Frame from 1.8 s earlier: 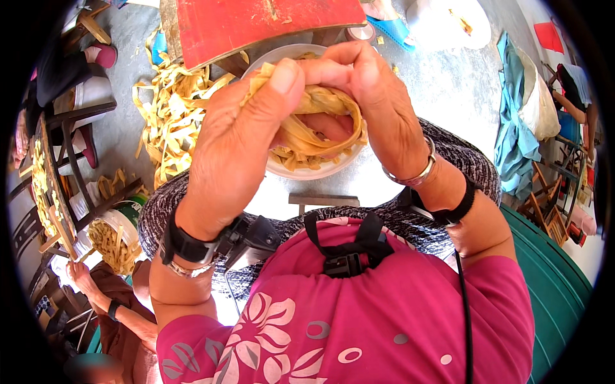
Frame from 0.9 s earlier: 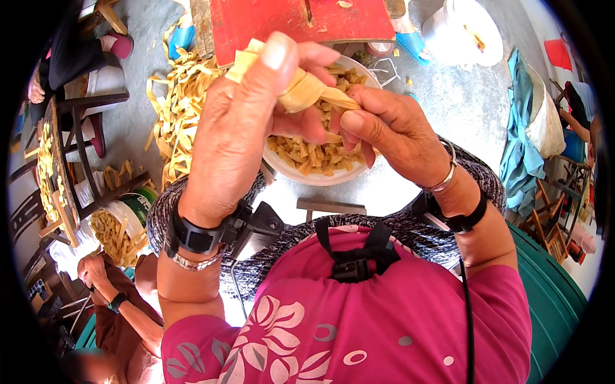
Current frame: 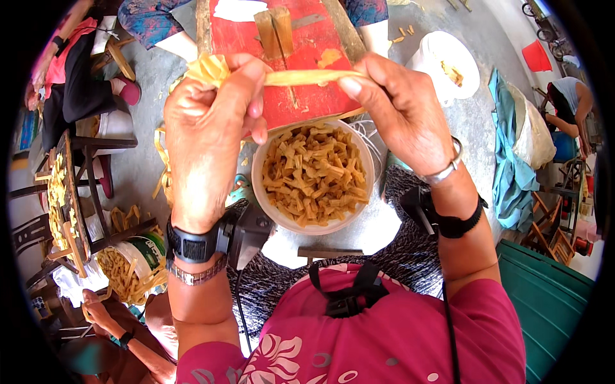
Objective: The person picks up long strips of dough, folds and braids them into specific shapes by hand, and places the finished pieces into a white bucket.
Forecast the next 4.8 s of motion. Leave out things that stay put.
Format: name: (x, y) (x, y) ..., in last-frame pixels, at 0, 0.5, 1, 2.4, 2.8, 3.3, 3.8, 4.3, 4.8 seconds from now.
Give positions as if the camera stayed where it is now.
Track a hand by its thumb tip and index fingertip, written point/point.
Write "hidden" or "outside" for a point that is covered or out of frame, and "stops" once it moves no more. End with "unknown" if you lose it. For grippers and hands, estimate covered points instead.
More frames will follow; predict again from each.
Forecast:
long yellow dough strip: (307, 77) (333, 65) (305, 194) (321, 183) (322, 184) (321, 180) (317, 191) (329, 171) (325, 171)
yellow dough knot: (211, 71) (230, 85) hidden hidden hidden hidden hidden hidden hidden
yellow dough knot: hidden hidden hidden hidden hidden hidden hidden (270, 179) (306, 167)
left hand: (251, 66)/(262, 67) (257, 84)/(256, 91) (297, 140)/(328, 150) (308, 188)/(301, 172) (310, 173)/(318, 149) (332, 193)/(331, 130) (299, 150)/(338, 158) (240, 131)/(309, 151) (291, 140)/(321, 148)
right hand: (344, 87)/(364, 96) (347, 83)/(354, 92) (332, 200)/(334, 198) (320, 196)/(318, 188) (335, 181)/(321, 174) (339, 177)/(317, 171) (347, 170)/(332, 142) (387, 141)/(376, 164) (334, 178)/(339, 196)

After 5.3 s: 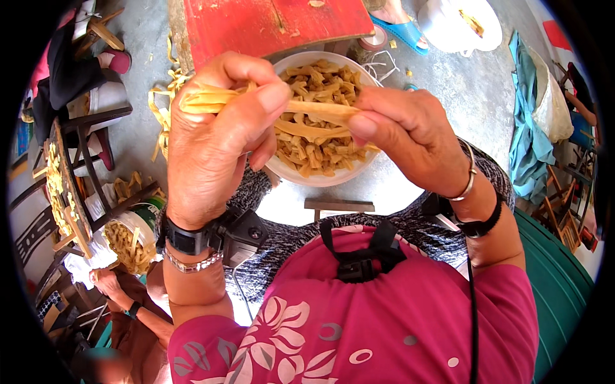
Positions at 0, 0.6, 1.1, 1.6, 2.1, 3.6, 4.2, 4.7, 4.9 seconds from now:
long yellow dough strip: (317, 110) outside outside (273, 144) (347, 172) (314, 108) (316, 146) (313, 109) (276, 138)
yellow dough knot: (213, 99) outside (193, 10) hidden hidden hidden hidden hidden hidden
yellow dough knot: hidden hidden hidden hidden hidden hidden hidden (225, 134) (268, 141)
left hand: (277, 86)/(278, 81) outside outside/(247, 7) (304, 87)/(332, 88) (291, 116)/(302, 162) (289, 129)/(312, 51) (255, 71)/(343, 86) (182, 66)/(275, 91) (240, 66)/(320, 107)
right hand: (354, 124)/(361, 135) outside outside (333, 152)/(331, 131) (401, 142)/(371, 147) (348, 101)/(322, 100) (364, 87)/(324, 73) (372, 94)/(378, 108) (331, 130)/(325, 129)

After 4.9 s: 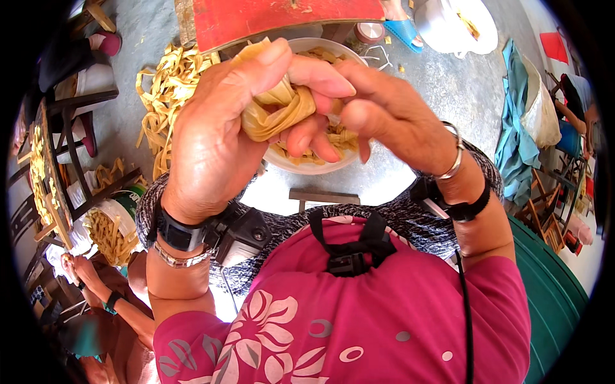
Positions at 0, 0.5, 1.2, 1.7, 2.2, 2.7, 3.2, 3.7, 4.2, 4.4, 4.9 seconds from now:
long yellow dough strip: (281, 110) (309, 73) (307, 74) outside (381, 29) (272, 85) (391, 103) (294, 37) (353, 72) (408, 77) (400, 81)
yellow dough knot: (274, 110) (253, 56) (193, 33) hidden (314, 40) hidden hidden hidden hidden hidden hidden
left hand: (255, 29)/(330, 81) (224, 4)/(298, 32) (245, 41)/(253, 35) outside (325, 63)/(311, 56) (301, 45)/(321, 65) (365, 109)/(377, 68) (358, 110)/(370, 56) (347, 65)/(359, 61) (353, 70)/(376, 56) (394, 83)/(374, 61)
right hand: (338, 106)/(328, 108) (354, 103)/(366, 117) (353, 105)/(371, 113) outside outside (355, 115)/(327, 129) (431, 37)/(394, 54) (359, 42)/(338, 73) (389, 69)/(362, 54) (434, 58)/(390, 42) (392, 77)/(377, 47)

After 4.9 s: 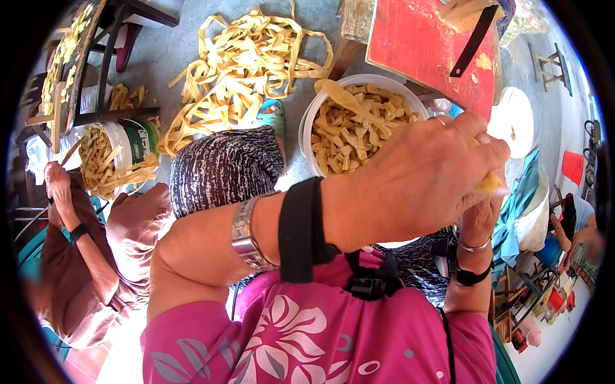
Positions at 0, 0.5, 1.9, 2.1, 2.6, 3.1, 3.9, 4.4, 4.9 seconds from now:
long yellow dough strip: (488, 180) (445, 185) (481, 115) (498, 74) (477, 60) (495, 152) (484, 185) (450, 154) (455, 158)
yellow dough knot: hidden hidden (459, 22) outside outside (432, 142) hidden hidden hidden
left hand: (495, 187)/(486, 163) (483, 125)/(480, 178) (477, 62)/(470, 57) (491, 34)/(481, 30) outside (427, 147)/(420, 124) (452, 187)/(439, 193) (448, 158)/(466, 152) (483, 143)/(472, 117)
right hand: (488, 177)/(470, 137) (511, 183)/(470, 137) (502, 149)/(488, 168) (514, 109)/(499, 123) (489, 79)/(485, 86) (544, 138)/(521, 135) (508, 179)/(480, 172) (469, 152)/(438, 155) (471, 167)/(451, 142)

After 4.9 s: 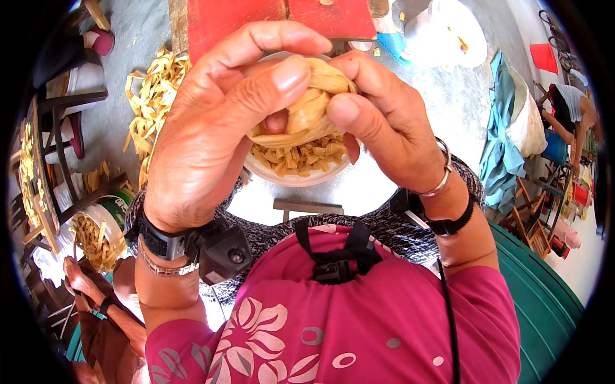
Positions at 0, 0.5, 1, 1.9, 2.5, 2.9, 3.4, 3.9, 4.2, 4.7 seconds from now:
long yellow dough strip: (309, 104) (332, 108) (319, 114) (314, 98) (321, 112) (331, 106) (311, 87) outside outside (235, 235)
yellow dough knot: hidden hidden hidden (243, 92) (252, 89) (218, 80) (190, 39) outside outside hidden
left hand: (306, 69)/(316, 44) (328, 108)/(350, 43) (329, 70)/(342, 50) (215, 32)/(301, 62) (218, 24)/(304, 61) (299, 64)/(309, 83) (253, 48)/(260, 44) outside outside (301, 101)/(308, 112)
right hand: (335, 103)/(314, 87) (365, 95)/(325, 101) (364, 88)/(333, 61) (368, 108)/(360, 105) (353, 140)/(356, 147) (344, 126)/(357, 129) (360, 117)/(369, 125) outside (362, 4)/(363, 1) (277, 223)/(284, 205)

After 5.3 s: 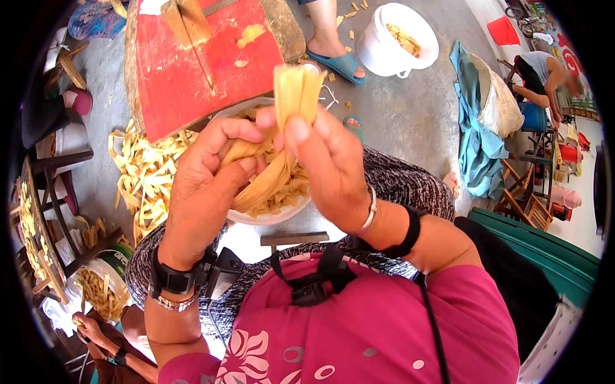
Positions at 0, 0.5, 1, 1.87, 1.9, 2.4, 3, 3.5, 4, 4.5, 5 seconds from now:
long yellow dough strip: (279, 154) (221, 162) (208, 176) (240, 187) (242, 186) (258, 172) (232, 159) (213, 148) (212, 150) (227, 133) (211, 104)
left hand: (253, 163)/(259, 134) (203, 155)/(219, 138) (194, 169)/(195, 136) (246, 190)/(229, 111) (254, 195)/(232, 108) (228, 138)/(267, 132) (162, 124)/(231, 138) (239, 144)/(255, 134) (252, 147)/(258, 135) (191, 125)/(197, 115) (166, 98)/(172, 91)
right hand: (290, 128)/(271, 127) (228, 140)/(243, 158) (228, 190)/(241, 165) (261, 164)/(253, 177) (261, 165)/(252, 177) (276, 138)/(258, 113) (311, 128)/(300, 132) (268, 156)/(271, 165) (264, 157)/(271, 166) (281, 142)/(294, 146) (266, 108)/(291, 112)

